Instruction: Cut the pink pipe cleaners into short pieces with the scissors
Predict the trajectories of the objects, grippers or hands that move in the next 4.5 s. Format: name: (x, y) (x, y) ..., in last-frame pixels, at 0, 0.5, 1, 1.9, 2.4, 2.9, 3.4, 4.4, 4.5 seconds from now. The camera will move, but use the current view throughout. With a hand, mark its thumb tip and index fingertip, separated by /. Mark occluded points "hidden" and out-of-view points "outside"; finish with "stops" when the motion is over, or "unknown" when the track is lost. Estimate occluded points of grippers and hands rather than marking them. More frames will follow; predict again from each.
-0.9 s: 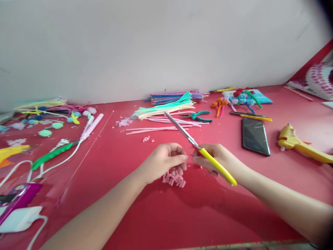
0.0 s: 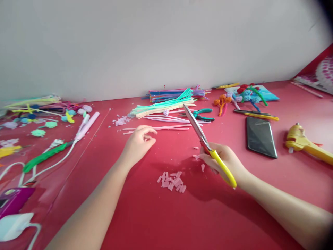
yellow and red handled scissors: (208, 147) (202, 154) (204, 149) (196, 156) (196, 156) (197, 155) (203, 148) (197, 153) (196, 155)
short pink pipe cleaner piece: (200, 156) (195, 163) (179, 144) (165, 138) (166, 139) (165, 139) (185, 151) (173, 144) (169, 140)
left hand: (152, 141)/(157, 135) (192, 164)/(194, 165) (180, 148)/(181, 150) (167, 144)/(168, 145) (167, 144)/(168, 144) (166, 143)/(167, 143) (184, 153)/(187, 157) (173, 146)/(175, 145) (171, 146)/(173, 145)
right hand: (203, 157)/(207, 162) (202, 165)/(206, 168) (202, 163)/(207, 161) (198, 166)/(207, 162) (199, 166)/(208, 164) (198, 165)/(209, 164) (199, 159)/(202, 162) (198, 165)/(208, 162) (198, 165)/(207, 163)

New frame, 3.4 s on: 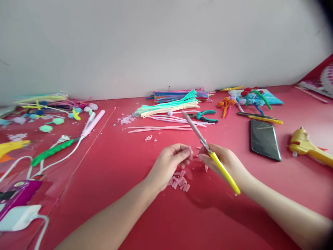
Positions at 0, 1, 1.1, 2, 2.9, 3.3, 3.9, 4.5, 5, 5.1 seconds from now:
yellow and red handled scissors: (208, 148) (201, 153) (200, 154) (201, 156) (212, 145) (210, 145) (199, 154) stops
short pink pipe cleaner piece: (190, 150) (179, 142) (175, 138) (174, 137) (197, 156) (201, 162) (172, 136) stops
left hand: (190, 151)/(192, 155) (179, 144)/(180, 144) (177, 144)/(178, 143) (175, 142)/(177, 143) (196, 157)/(198, 161) (201, 166)/(201, 169) (175, 142)/(174, 141) stops
right hand: (203, 158)/(206, 161) (202, 164)/(212, 162) (201, 165)/(210, 163) (203, 165)/(213, 164) (203, 158)/(205, 163) (203, 160)/(209, 168) (201, 167)/(210, 164) (202, 165)/(210, 162) (202, 166)/(211, 165) (202, 167)/(211, 166)

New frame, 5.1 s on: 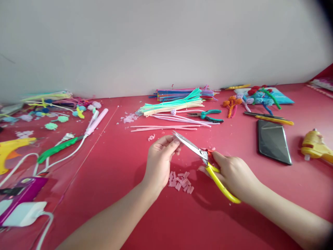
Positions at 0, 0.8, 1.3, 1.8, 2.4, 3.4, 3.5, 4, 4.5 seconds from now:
yellow and red handled scissors: (205, 157) (221, 145) (213, 152) (204, 156) (204, 158) (219, 152) (224, 150) (226, 150) (214, 146)
short pink pipe cleaner piece: (177, 138) (204, 158) (201, 162) (177, 136) (176, 136) (196, 150) (203, 157) (209, 164) hidden
left hand: (178, 143)/(178, 140) (202, 159)/(205, 164) (202, 161)/(199, 164) (178, 143)/(178, 142) (178, 142)/(179, 142) (194, 152)/(198, 157) (200, 157)/(204, 165) (207, 162)/(208, 171) (179, 149)/(176, 153)
right hand: (207, 168)/(216, 168) (210, 159)/(210, 161) (207, 165)/(213, 167) (205, 169)/(216, 167) (206, 169)/(215, 168) (209, 161)/(212, 162) (211, 160)/(211, 161) (213, 162)/(214, 165) (217, 155)/(222, 159)

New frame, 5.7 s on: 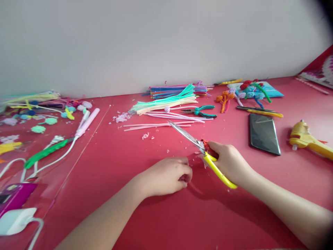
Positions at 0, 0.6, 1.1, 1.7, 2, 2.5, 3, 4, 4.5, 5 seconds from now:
yellow and red handled scissors: (202, 149) (201, 161) (207, 154) (199, 151) (199, 151) (200, 152) (200, 153) (211, 145) (202, 150) (198, 151)
short pink pipe cleaner piece: hidden (192, 161) (196, 163) (170, 136) (170, 135) (170, 134) (169, 134) (200, 162) (187, 147) (167, 133)
left hand: (185, 182)/(189, 186) (194, 161)/(192, 158) (197, 166)/(196, 170) (172, 141)/(174, 141) (171, 140)/(173, 142) (171, 141)/(174, 142) (172, 141)/(176, 141) (198, 163)/(199, 174) (188, 152)/(188, 154) (169, 140)/(170, 138)
right hand: (206, 158)/(209, 158) (200, 168)/(204, 170) (201, 163)/(204, 166) (202, 163)/(208, 158) (201, 163)/(210, 158) (201, 163)/(210, 160) (201, 163)/(211, 161) (204, 160)/(206, 164) (200, 161)/(208, 163) (200, 162)/(209, 158)

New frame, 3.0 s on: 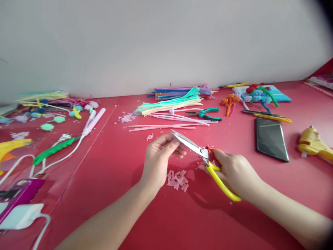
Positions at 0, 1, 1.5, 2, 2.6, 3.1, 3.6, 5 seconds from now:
yellow and red handled scissors: (205, 156) (218, 149) (208, 153) (203, 154) stops
short pink pipe cleaner piece: (176, 136) (206, 165) (193, 150) (174, 135) stops
left hand: (178, 143)/(182, 143) (205, 166)/(205, 177) (194, 155)/(194, 157) (175, 142)/(176, 140) (175, 141)/(176, 141) (174, 141)/(176, 140) (176, 142)/(177, 141) (177, 142)/(178, 142)

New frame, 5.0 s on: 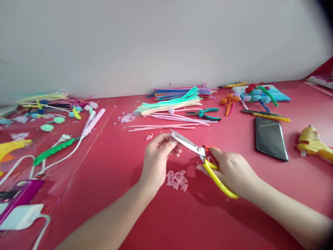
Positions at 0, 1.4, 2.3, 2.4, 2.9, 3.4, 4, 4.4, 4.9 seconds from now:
yellow and red handled scissors: (202, 153) (206, 151) (207, 152) (204, 153) (203, 154) (203, 154) (205, 151) (217, 151) (218, 155)
short pink pipe cleaner piece: (174, 136) (186, 144) (194, 152) (184, 142) (173, 137) (173, 136) (182, 142) (202, 167) (203, 167)
left hand: (176, 142)/(177, 142) (186, 148)/(188, 148) (194, 155)/(194, 158) (185, 147)/(186, 149) (176, 142)/(177, 143) (176, 142)/(177, 141) (183, 146)/(183, 147) (201, 170)/(201, 176) (202, 168)/(201, 173)
right hand: (204, 166)/(212, 162) (205, 162)/(214, 165) (204, 165)/(213, 166) (204, 166)/(214, 165) (205, 166)/(214, 162) (205, 166)/(216, 164) (207, 163)/(215, 162) (209, 163)/(210, 168) (210, 166)/(212, 170)

